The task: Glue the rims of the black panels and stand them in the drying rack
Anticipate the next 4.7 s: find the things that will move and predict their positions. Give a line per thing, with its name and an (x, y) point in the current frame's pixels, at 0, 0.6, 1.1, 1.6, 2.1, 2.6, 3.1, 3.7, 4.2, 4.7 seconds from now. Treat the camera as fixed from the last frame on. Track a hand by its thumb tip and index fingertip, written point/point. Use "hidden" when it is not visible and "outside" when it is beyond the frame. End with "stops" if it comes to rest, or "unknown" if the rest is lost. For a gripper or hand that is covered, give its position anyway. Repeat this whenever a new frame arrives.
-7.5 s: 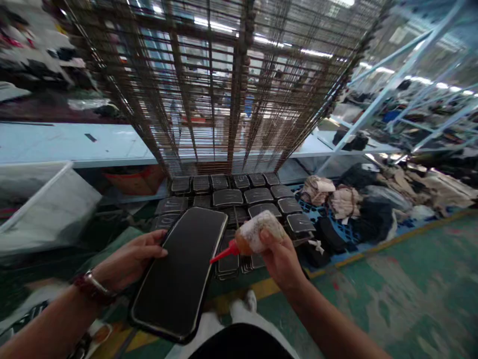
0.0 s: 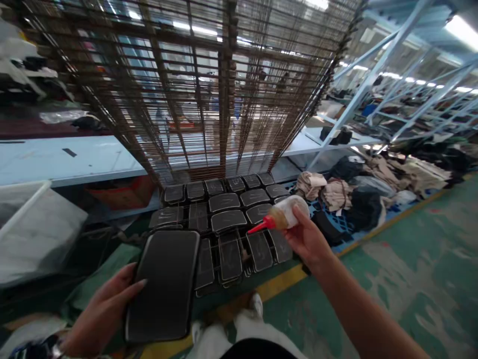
glue bottle with red nozzle: (282, 215) (284, 207) (274, 206) (276, 215) (283, 218) (279, 210) (268, 222) (255, 241) (257, 234) (265, 227)
black rounded panel: (164, 284) (225, 305) (216, 301) (207, 294) (196, 279) (197, 272) (192, 282) (186, 270) (181, 262) (192, 258)
left hand: (165, 271)/(162, 258) (206, 294)/(223, 270) (198, 286)/(217, 263) (191, 275)/(209, 253) (182, 262)/(193, 243) (185, 260)/(193, 243) (188, 255)/(191, 239) (180, 246)/(181, 233) (164, 248)/(163, 239) (169, 264)/(173, 250)
right hand: (292, 207)/(291, 204) (296, 199)/(290, 194) (283, 199)/(279, 193) (285, 209)/(282, 200) (293, 211)/(287, 204) (289, 202)/(288, 199) (277, 215)/(276, 212) (264, 235)/(263, 223) (266, 229)/(263, 218) (274, 221)/(274, 218)

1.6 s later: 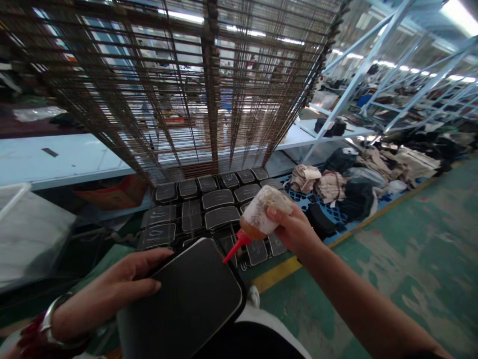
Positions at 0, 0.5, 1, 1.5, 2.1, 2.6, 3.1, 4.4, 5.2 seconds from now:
glue bottle with red nozzle: (260, 215) (267, 218) (265, 208) (253, 222) (239, 243) (241, 236) (252, 226) (238, 246) (203, 273)
black rounded panel: (185, 302) (177, 286) (177, 279) (171, 290) (166, 275) (163, 266) (178, 260) (173, 258) (165, 272)
left hand: (167, 284)/(190, 258) (159, 269)/(174, 248) (162, 267)/(173, 247) (165, 262)/(172, 243) (160, 251)/(162, 237) (145, 253)/(142, 244) (153, 268)/(157, 254) (151, 274)/(149, 256) unknown
right hand: (268, 209)/(266, 198) (277, 210)/(273, 202) (274, 200)/(274, 196) (261, 215)/(262, 211) (246, 237)/(248, 223) (249, 230)/(248, 217) (259, 220)/(261, 216) (246, 240)/(248, 229) (213, 259)/(208, 256)

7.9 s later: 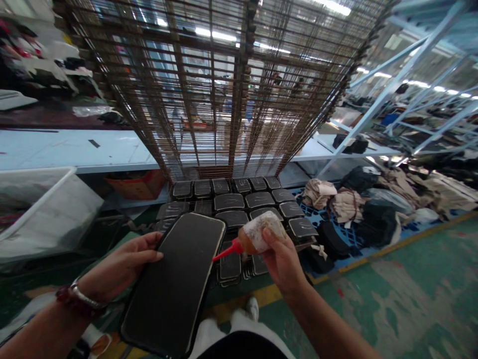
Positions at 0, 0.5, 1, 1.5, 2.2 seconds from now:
glue bottle with red nozzle: (256, 234) (249, 254) (246, 267) (241, 225) (255, 212)
black rounded panel: (176, 280) (173, 281) (169, 272) (197, 264) (211, 260)
left hand: (169, 256)/(176, 240) (168, 254)/(169, 242) (159, 251)/(159, 240) (179, 254)/(180, 242) (196, 245)/(195, 236)
right hand: (265, 230)/(265, 224) (258, 253)/(258, 234) (255, 269)/(256, 238) (249, 221)/(250, 214) (260, 210)/(267, 199)

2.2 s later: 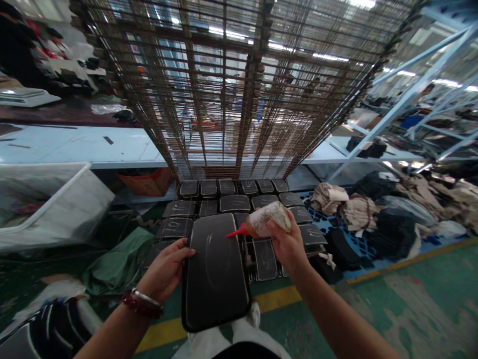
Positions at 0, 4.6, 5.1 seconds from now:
glue bottle with red nozzle: (264, 221) hidden (222, 265)
black rounded panel: (215, 270) (208, 211) (208, 211)
black rounded panel: (16, 346) hidden outside

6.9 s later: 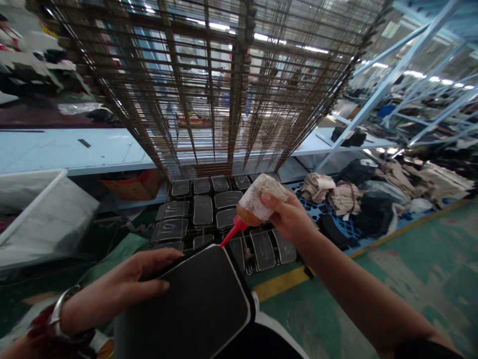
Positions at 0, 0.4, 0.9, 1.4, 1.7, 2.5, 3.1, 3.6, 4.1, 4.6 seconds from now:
glue bottle with red nozzle: (257, 202) (260, 211) (266, 220) (269, 209) (264, 208) (245, 237) (240, 254) (249, 233) (245, 244) (244, 253)
black rounded panel: (187, 307) (181, 306) (173, 298) (180, 280) (176, 281) (169, 288) (161, 281) (172, 272) (177, 268) (176, 270)
left hand: (174, 282)/(191, 260) (169, 277)/(185, 255) (159, 267)/(173, 247) (165, 265)/(169, 245) (168, 263)/(169, 245) (162, 259)/(162, 241) (145, 260)/(144, 248) (144, 280)/(152, 263) (151, 282)/(154, 265) (150, 286)/(150, 269)
right hand: (264, 194)/(262, 188) (265, 204)/(264, 196) (273, 212)/(270, 204) (276, 200)/(275, 199) (271, 201)/(270, 201) (253, 232)/(253, 222) (246, 250)/(246, 232) (257, 228)/(259, 219) (253, 239)/(254, 230) (252, 248)/(255, 234)

